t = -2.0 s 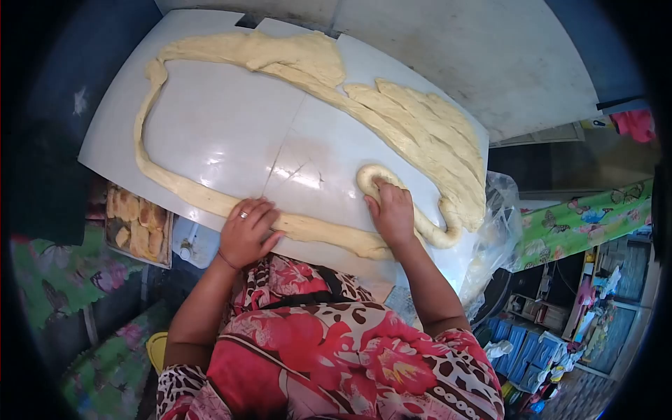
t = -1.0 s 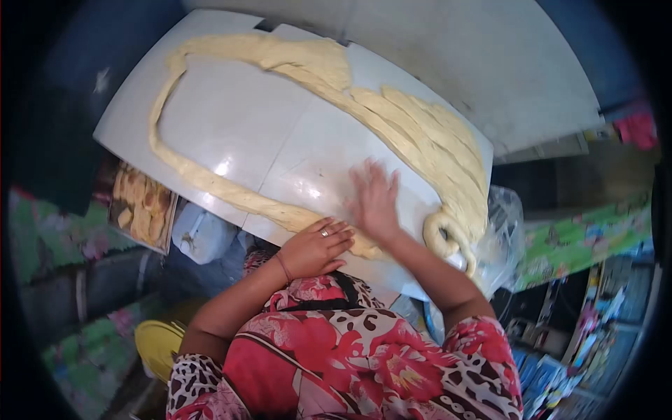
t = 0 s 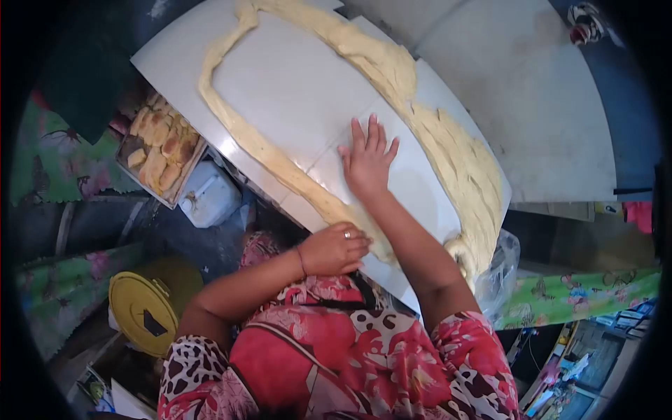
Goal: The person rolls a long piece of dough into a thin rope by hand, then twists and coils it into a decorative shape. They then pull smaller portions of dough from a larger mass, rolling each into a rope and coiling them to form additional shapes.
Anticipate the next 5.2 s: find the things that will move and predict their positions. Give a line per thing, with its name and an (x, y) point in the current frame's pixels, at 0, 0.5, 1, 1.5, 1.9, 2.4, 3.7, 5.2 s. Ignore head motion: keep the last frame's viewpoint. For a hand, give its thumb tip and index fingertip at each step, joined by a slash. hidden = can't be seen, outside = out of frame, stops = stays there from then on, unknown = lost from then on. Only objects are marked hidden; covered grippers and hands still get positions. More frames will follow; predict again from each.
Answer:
long dough rope: (326, 204) (306, 192) (264, 150) (257, 144) (231, 130) (238, 112) (337, 216) (330, 204)
left hand: (359, 265)/(366, 249) (310, 231)/(319, 213) (266, 182)/(274, 164) (237, 173)/(249, 161) (215, 139)/(222, 123) (215, 136)/(224, 122) (386, 280)/(403, 267) (371, 241)/(377, 225)
right hand: (344, 144)/(355, 118) (313, 141)/(327, 109) (265, 137)/(274, 104) (266, 90)/(280, 66) (241, 84)/(230, 64) (202, 72)/(182, 56) (402, 283)/(410, 268) (390, 247)/(395, 226)

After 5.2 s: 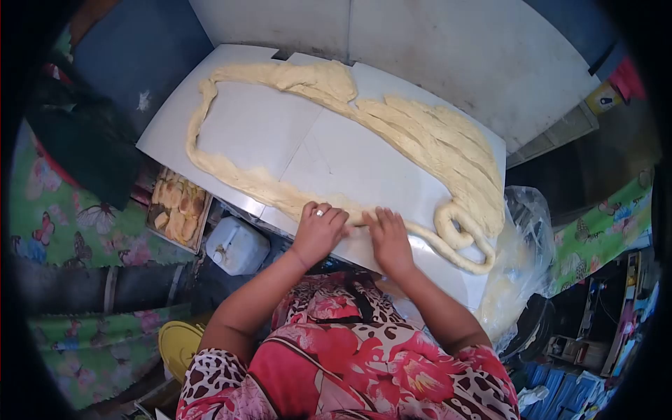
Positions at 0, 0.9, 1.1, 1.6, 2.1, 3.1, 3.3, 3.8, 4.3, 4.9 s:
long dough rope: (299, 205) (293, 202) (297, 200) (296, 201) (294, 205) (302, 198) (304, 201) (295, 192) (287, 180) (277, 184)
left hand: (347, 228)/(346, 211) (323, 227)/(316, 214) (313, 197)/(309, 188) (294, 195)/(290, 184) (299, 220)/(296, 206) (301, 211)/(295, 193) (301, 213)/(296, 195) (286, 188)/(281, 178) (269, 180)/(268, 171) (265, 185)/(265, 177)
right hand: (373, 231)/(367, 208) (367, 218)/(364, 194) (373, 171)/(376, 146) (348, 187)/(351, 162) (340, 215)/(335, 194) (430, 166)/(430, 164) (369, 168)/(367, 155) (318, 165)/(322, 151) (311, 149)/(307, 130) (296, 167)/(290, 149)

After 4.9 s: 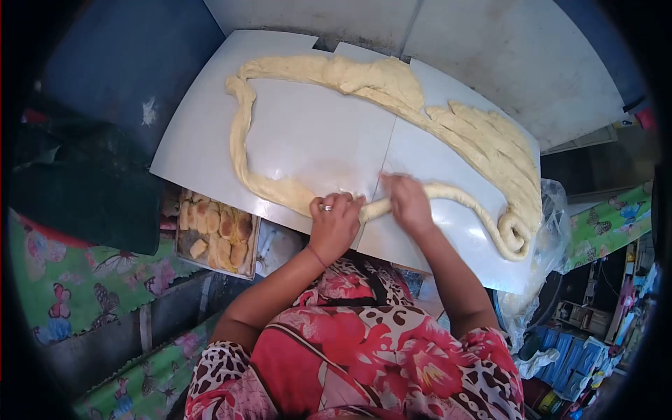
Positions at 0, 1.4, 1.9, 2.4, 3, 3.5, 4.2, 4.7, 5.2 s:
long dough rope: (370, 211) (351, 206) (338, 206) (337, 191) (327, 192) (323, 190) (333, 179) (338, 187) (341, 174)
left hand: (356, 214)/(355, 204) (335, 220)/(330, 208) (315, 217)/(317, 199) (306, 213)/(304, 198) (291, 210)/(288, 193) (284, 208)/(283, 197) (276, 199)/(286, 189) stops
right hand: (386, 191)/(379, 171) (362, 214)/(349, 195) (355, 214)/(350, 198) (347, 195)/(347, 181) (340, 205)/(342, 194) (309, 196)/(306, 184) (324, 204)/(321, 175) (352, 214)/(360, 183) (388, 135)/(402, 114)

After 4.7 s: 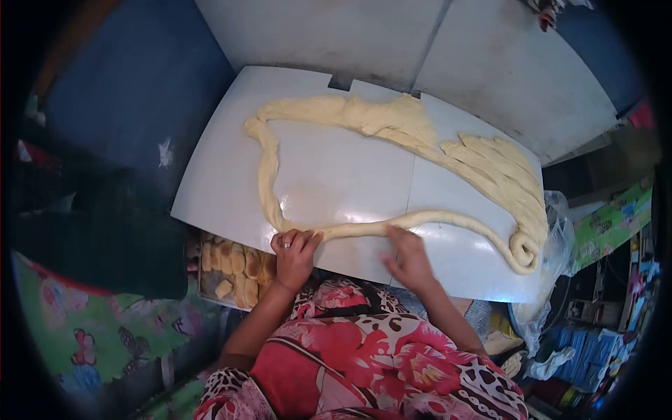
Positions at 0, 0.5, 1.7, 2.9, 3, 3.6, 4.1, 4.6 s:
long dough rope: (370, 229) (370, 215) (456, 164) (473, 266) (473, 266) (460, 264) (447, 261) (398, 250)
left hand: (310, 243)/(318, 232) (310, 245)/(318, 231) (296, 147)/(289, 133) (319, 175)/(306, 150) (299, 184)/(288, 158) (287, 189)/(262, 170) (277, 188)/(268, 177) (239, 175)/(233, 179)
right hand: (384, 252)/(389, 223) (408, 174)/(419, 152) (495, 177)/(488, 175) (420, 271)/(426, 233) (420, 270)/(430, 233) (390, 273)/(381, 231) (297, 238)/(292, 196) (260, 224)/(256, 189)

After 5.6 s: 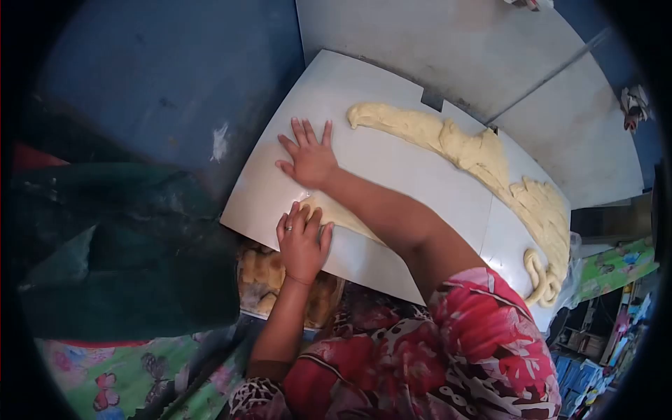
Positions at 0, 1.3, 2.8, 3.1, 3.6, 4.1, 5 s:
long dough rope: (373, 235) (423, 264) (467, 284) (473, 286) (488, 292) (493, 295) (515, 299)
left hand: (328, 228)/(317, 212) (386, 266)/(378, 243) (436, 295)/(442, 272) (438, 295)/(439, 276) (460, 317)/(467, 295) (480, 313)/(480, 291) (492, 307)/(491, 294)
right hand: (280, 160)/(282, 132) (369, 180)/(375, 152) (453, 211)/(470, 190) (460, 218)/(474, 196) (468, 236)/(483, 214) (477, 252)/(490, 230) (507, 254)/(519, 234)

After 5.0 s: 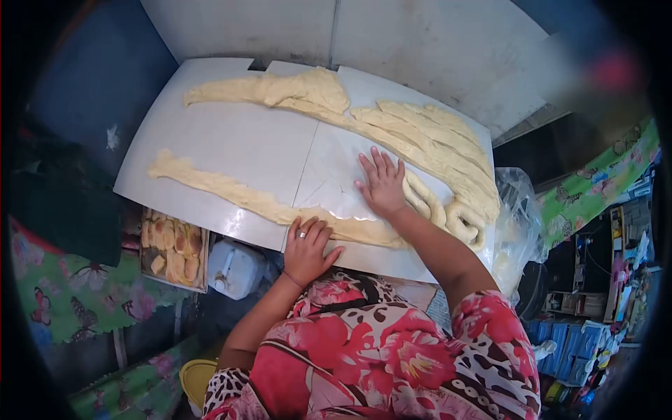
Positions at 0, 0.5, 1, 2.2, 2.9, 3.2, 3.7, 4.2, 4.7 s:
long dough rope: (383, 235) (358, 233) (332, 228) (306, 220) (310, 218) (317, 221) (300, 217) (293, 218) (291, 215)
left hand: (339, 245)/(330, 227) (334, 249)/(328, 230) (305, 244)/(301, 219) (290, 178)/(307, 154) (320, 169)/(333, 145) (330, 192)/(347, 171) (232, 123)/(233, 101) (238, 143)/(242, 118) (233, 146)/(235, 119)
right hand: (357, 181)/(364, 153) (333, 197)/(335, 168) (306, 184)/(310, 155) (250, 233)/(246, 216) (257, 248)/(252, 237) (264, 248)/(258, 236) (255, 233)/(255, 203) (226, 232)/(221, 205) (227, 230)/(222, 204)

